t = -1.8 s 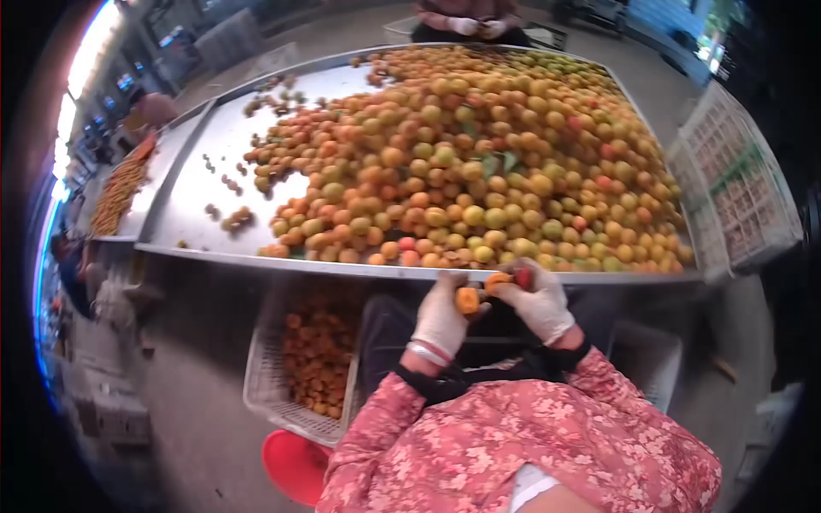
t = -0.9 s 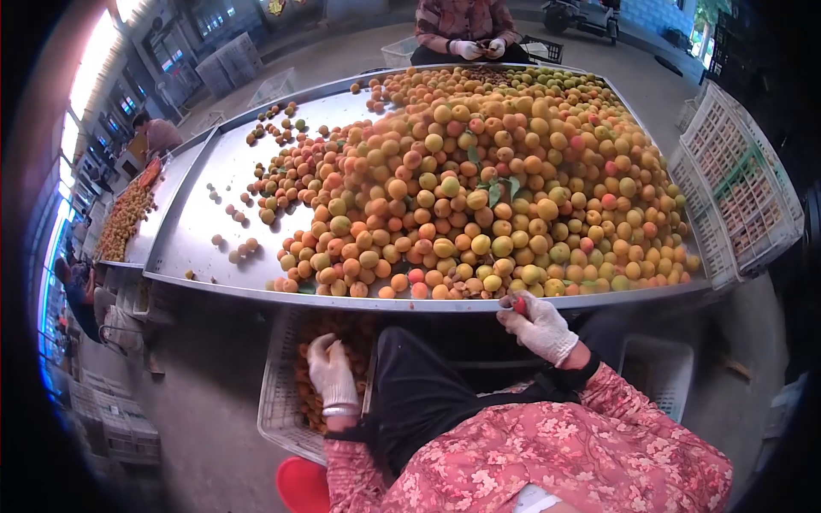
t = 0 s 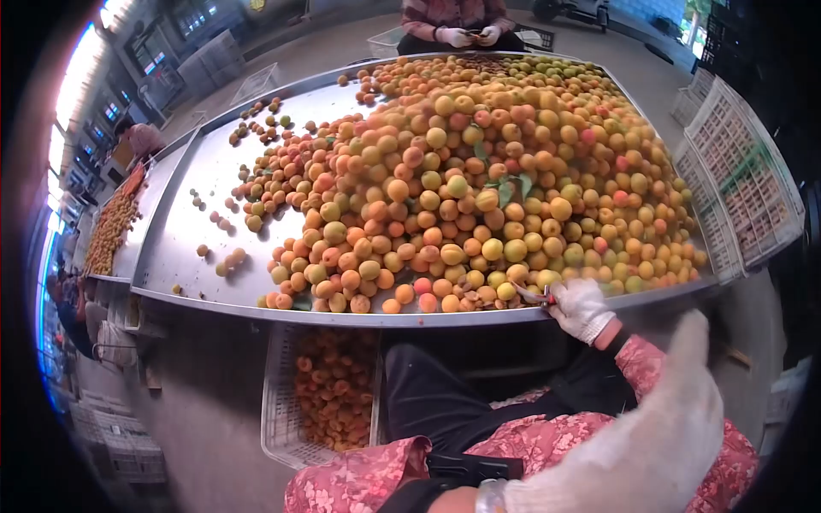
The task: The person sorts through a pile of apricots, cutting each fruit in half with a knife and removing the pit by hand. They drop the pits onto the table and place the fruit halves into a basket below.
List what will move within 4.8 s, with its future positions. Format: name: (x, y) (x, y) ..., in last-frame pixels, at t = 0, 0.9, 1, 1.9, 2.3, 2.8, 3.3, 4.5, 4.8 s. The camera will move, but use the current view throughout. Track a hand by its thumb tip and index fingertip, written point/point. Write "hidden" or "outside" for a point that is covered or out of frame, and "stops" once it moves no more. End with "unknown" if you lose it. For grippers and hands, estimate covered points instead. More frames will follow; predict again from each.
red-handled curved knife: (538, 298) (540, 297) (541, 297) (547, 291) (546, 292) (549, 287) (339, 238) stops
left hand: (513, 453)/(535, 402) (382, 253)/(364, 218) (384, 251)/(365, 218) (516, 231)/(498, 196) (325, 273)/(297, 264) (344, 268)/(315, 259) (349, 264)/(332, 257) (374, 255)/(343, 251) (379, 259)/(343, 254)
right hand: (550, 310)/(556, 297) (552, 303)/(558, 291) (551, 302)/(557, 289) (551, 299)/(559, 291) (550, 301)/(559, 293) (551, 293)/(561, 286) (338, 250)/(347, 241) (345, 247)/(351, 247) (345, 244)/(347, 244)

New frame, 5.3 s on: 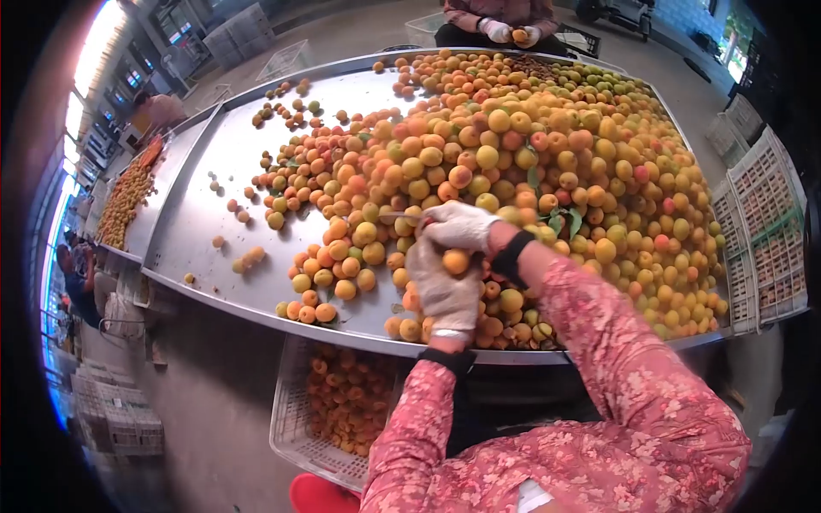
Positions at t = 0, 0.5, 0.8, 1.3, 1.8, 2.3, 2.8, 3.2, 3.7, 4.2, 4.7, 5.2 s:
red-handled curved knife: (413, 217) (546, 208) (631, 206) (411, 286) (384, 270) (401, 270) (547, 251) (574, 280) hidden hidden hidden hidden
left hand: (480, 253)/(432, 231) (604, 253)/(588, 205) (438, 250)/(418, 224) (339, 238)/(324, 224) (362, 235)/(347, 227) (383, 247)/(378, 251) (506, 214)/(497, 197) (357, 186)/(339, 166) (365, 209)/(350, 198) (405, 221)/(387, 215) (377, 241)/(360, 215) (339, 269)/(330, 262)
right hand: (429, 230)/(422, 230) (604, 199)/(604, 191) (613, 218)/(609, 215) (390, 282)/(396, 277) (365, 266)/(373, 268) (385, 267)/(387, 262) (564, 197)/(556, 196) (591, 230)/(588, 224) (583, 231)/(584, 226) (580, 237)/(582, 229) (568, 276)/(571, 258) (586, 283)/(595, 257)

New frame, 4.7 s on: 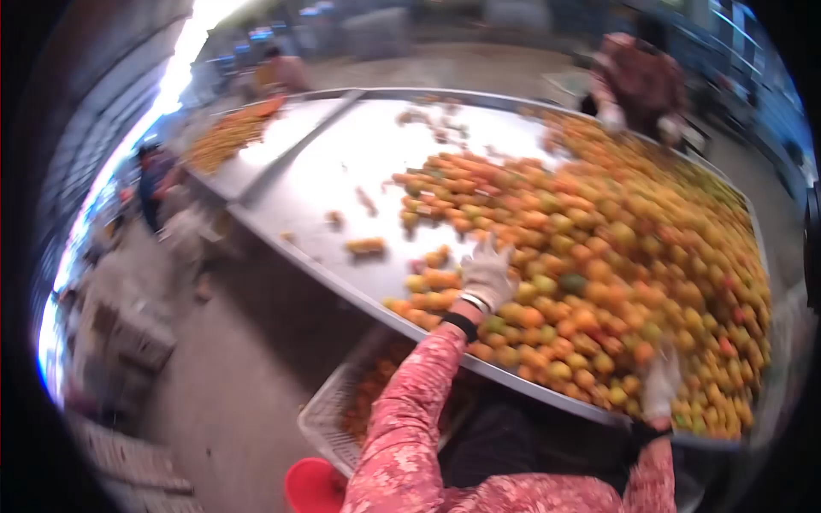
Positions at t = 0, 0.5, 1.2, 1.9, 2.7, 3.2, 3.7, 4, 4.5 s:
large red-blushed apricot: hidden hidden hidden hidden (599, 313) (599, 313) (599, 313) (602, 314) (594, 361)
left hand: (518, 276)/(510, 247) (468, 288)/(458, 278) (477, 293)/(468, 275) (618, 287)/(609, 266) (450, 336)/(445, 304) (468, 306)/(456, 289) (591, 289)/(581, 267) (612, 321)/(618, 275) (477, 335)/(481, 296)
right hand: (655, 353)/(660, 340) (664, 364)/(677, 343) (660, 399)/(667, 396) stops

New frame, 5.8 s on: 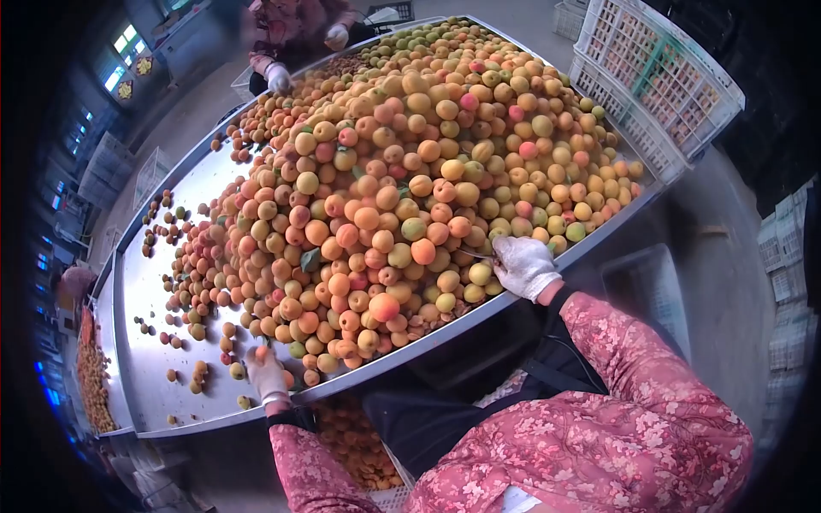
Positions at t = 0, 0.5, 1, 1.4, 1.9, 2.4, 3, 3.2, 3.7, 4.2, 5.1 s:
left hand: (268, 350)/(255, 345) (366, 222)/(346, 197) (464, 225)/(463, 206) (285, 328)/(270, 321) (285, 338)/(270, 328) (284, 322)/(268, 306) (267, 323)/(264, 319) (266, 308)/(259, 303) (357, 250)/(338, 228) (317, 317)/(288, 295) (322, 280)/(295, 264)

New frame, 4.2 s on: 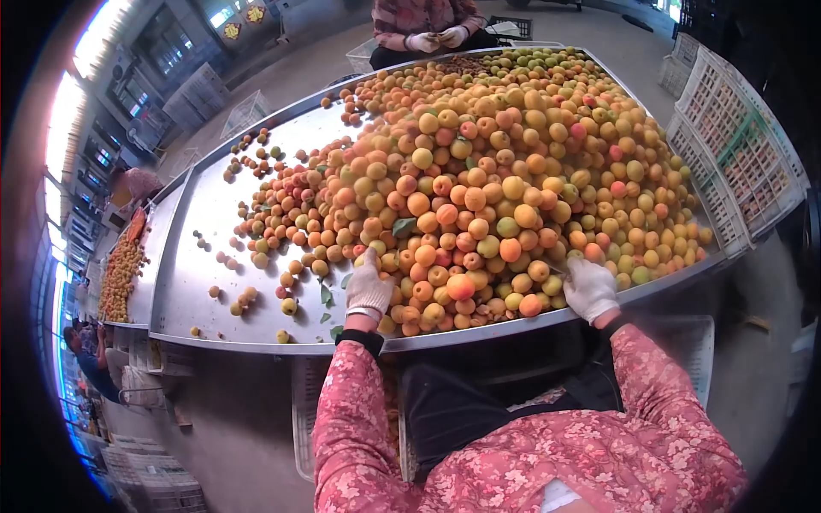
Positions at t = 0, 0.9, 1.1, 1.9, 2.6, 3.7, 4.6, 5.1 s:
left hand: (393, 279)/(373, 251) (415, 245)/(393, 224) (451, 188)/(436, 171) (388, 309)/(386, 284) (358, 286)/(340, 266) (367, 284)/(355, 259) (418, 217)/(401, 202) (526, 189)/(509, 168)

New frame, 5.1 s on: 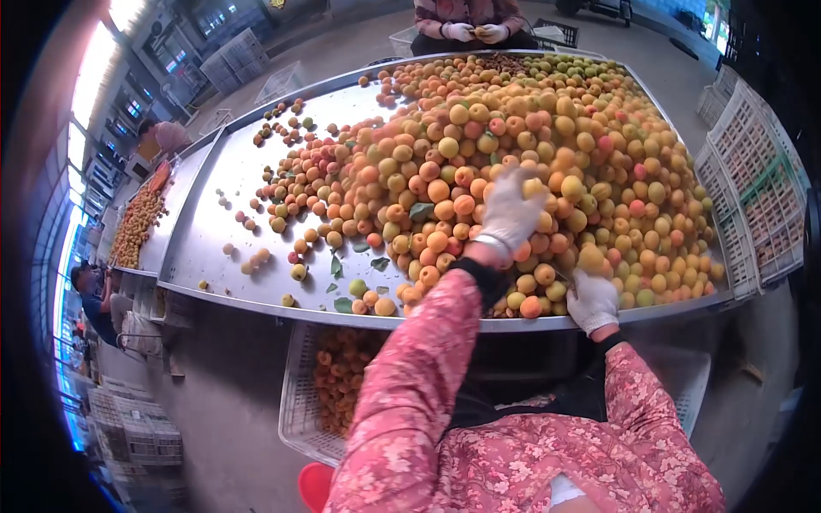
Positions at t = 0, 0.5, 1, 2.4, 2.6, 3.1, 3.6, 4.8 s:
red-handled curved knife: (567, 282) (567, 279) (567, 279) (575, 288) (579, 289) (579, 297) (574, 292) hidden
yellow-orange apricot: (385, 308) (385, 308) (358, 285) (586, 205) hidden hidden hidden hidden
left hand: (543, 191)/(530, 169) (378, 307)/(366, 283) (371, 288)/(361, 279) (579, 228)/(565, 193) (548, 269)/(541, 232) (547, 305)/(532, 272) (554, 309)/(530, 273) (532, 344)/(513, 300)
right hand: (571, 289)/(578, 283) (571, 287)/(577, 281) (571, 286)/(578, 282) (577, 296)/(586, 288) (585, 296)/(594, 290) (582, 300)/(591, 294) (580, 303)/(588, 297) (586, 291)/(593, 282)

